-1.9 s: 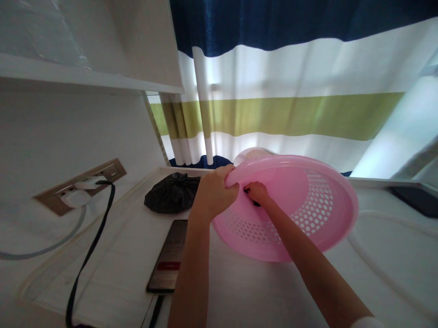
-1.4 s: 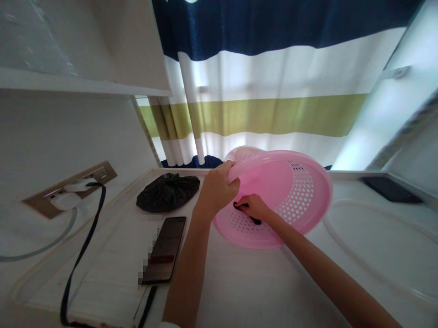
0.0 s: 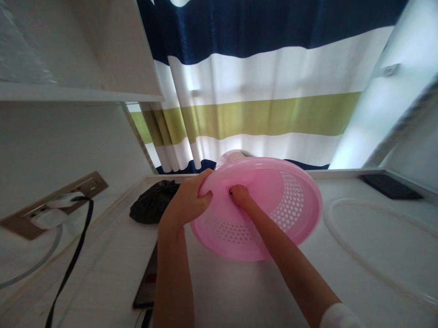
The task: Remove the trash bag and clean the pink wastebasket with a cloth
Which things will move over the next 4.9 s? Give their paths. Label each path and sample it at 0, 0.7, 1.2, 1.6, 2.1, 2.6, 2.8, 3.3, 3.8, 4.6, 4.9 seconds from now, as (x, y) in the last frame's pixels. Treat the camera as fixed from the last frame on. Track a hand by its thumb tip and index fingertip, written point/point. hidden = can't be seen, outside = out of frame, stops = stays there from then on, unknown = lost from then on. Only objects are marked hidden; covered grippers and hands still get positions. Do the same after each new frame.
pink plastic wastebasket: (257, 207) (258, 217) (264, 230) (264, 222) (268, 220) (262, 217) (262, 217) (262, 215) (263, 215) (267, 223) (261, 220)
small black cloth: (231, 192) (242, 207) (250, 227) (255, 234) (251, 234) (220, 198) (237, 184) (219, 216) (239, 201) (274, 176) (243, 177)
left hand: (210, 192)/(222, 179) (201, 199)/(204, 186) (200, 229)/(188, 206) (208, 238)/(202, 220) (219, 251)/(216, 227) (217, 251)/(214, 225) (220, 251)/(216, 223) (220, 251)/(218, 224) (222, 253)/(223, 234) (221, 254)/(221, 232) (221, 252)/(219, 230)
right hand: (233, 192)/(233, 193) (244, 203)/(243, 202) (248, 221)/(245, 220) (250, 229)/(242, 227) (240, 230)/(233, 226) (219, 182)/(217, 180) (233, 173)/(232, 171) (215, 204)/(212, 197) unknown

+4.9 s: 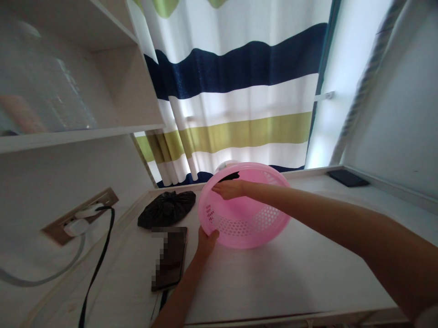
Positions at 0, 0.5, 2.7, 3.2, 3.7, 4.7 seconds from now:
pink plastic wastebasket: (245, 205) (244, 204) (253, 214) (253, 211) (257, 212) (250, 207)
small black cloth: (230, 177) (242, 172) hidden (272, 185) (266, 184) (212, 200)
left hand: (218, 230)/(216, 217) (218, 230)/(216, 216) (215, 229)/(211, 219) (215, 230)/(207, 216) (218, 232)/(210, 218) (214, 232)/(206, 218)
right hand: (224, 191)/(226, 193) (232, 182)/(231, 189) unknown

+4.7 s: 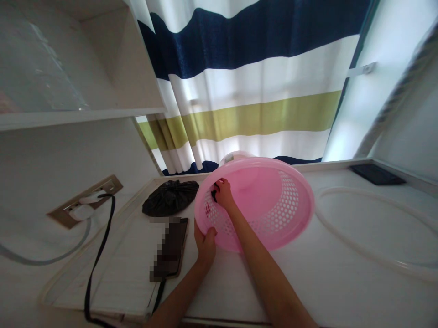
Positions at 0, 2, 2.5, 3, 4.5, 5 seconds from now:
pink plastic wastebasket: (255, 204) (247, 203) (242, 202) (252, 209) (246, 204) (247, 204)
small black cloth: (214, 193) (229, 171) (248, 164) (258, 177) (243, 169) (260, 170)
left hand: (213, 229)/(205, 213) (212, 226)/(203, 211) (213, 224)/(202, 211) (214, 223)/(204, 211) stops
right hand: (219, 190)/(215, 181) (220, 164)/(226, 166) (241, 163)/(242, 173) (257, 189)/(252, 191) (251, 151)/(248, 156) (266, 154)/(258, 158)

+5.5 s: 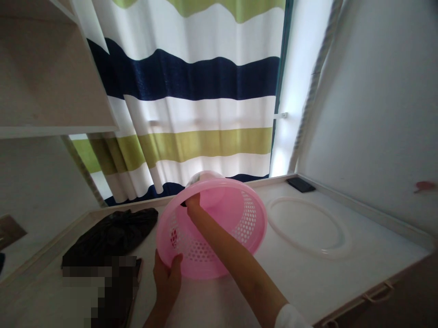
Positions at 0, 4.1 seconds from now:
small black cloth: (185, 202) (214, 215)
right hand: (189, 189)/(184, 191) (210, 218)/(210, 215)

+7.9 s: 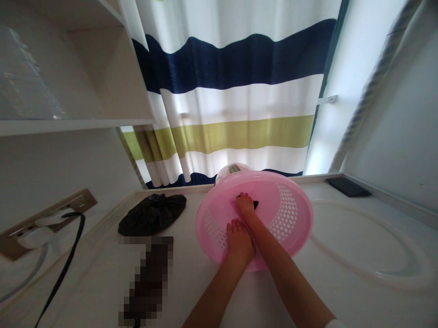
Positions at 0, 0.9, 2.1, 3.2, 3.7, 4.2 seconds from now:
small black cloth: (252, 203) hidden (243, 202) (242, 202) (243, 195) (245, 188)
left hand: (250, 239)/(243, 223) (249, 238)/(241, 221) (251, 237)/(242, 221) (256, 239)/(257, 239) (258, 240)/(262, 230) (260, 241)/(263, 230)

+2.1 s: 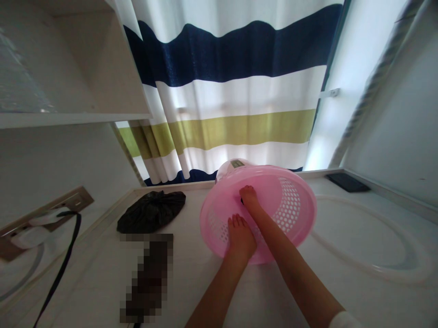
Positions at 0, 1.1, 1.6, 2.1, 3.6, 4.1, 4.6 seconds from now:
small black cloth: (243, 199) (241, 198) (243, 191) (245, 184) (244, 186) (242, 186) (240, 185)
left hand: (251, 233)/(243, 217) (257, 235)/(257, 235) (259, 236)/(263, 226) stops

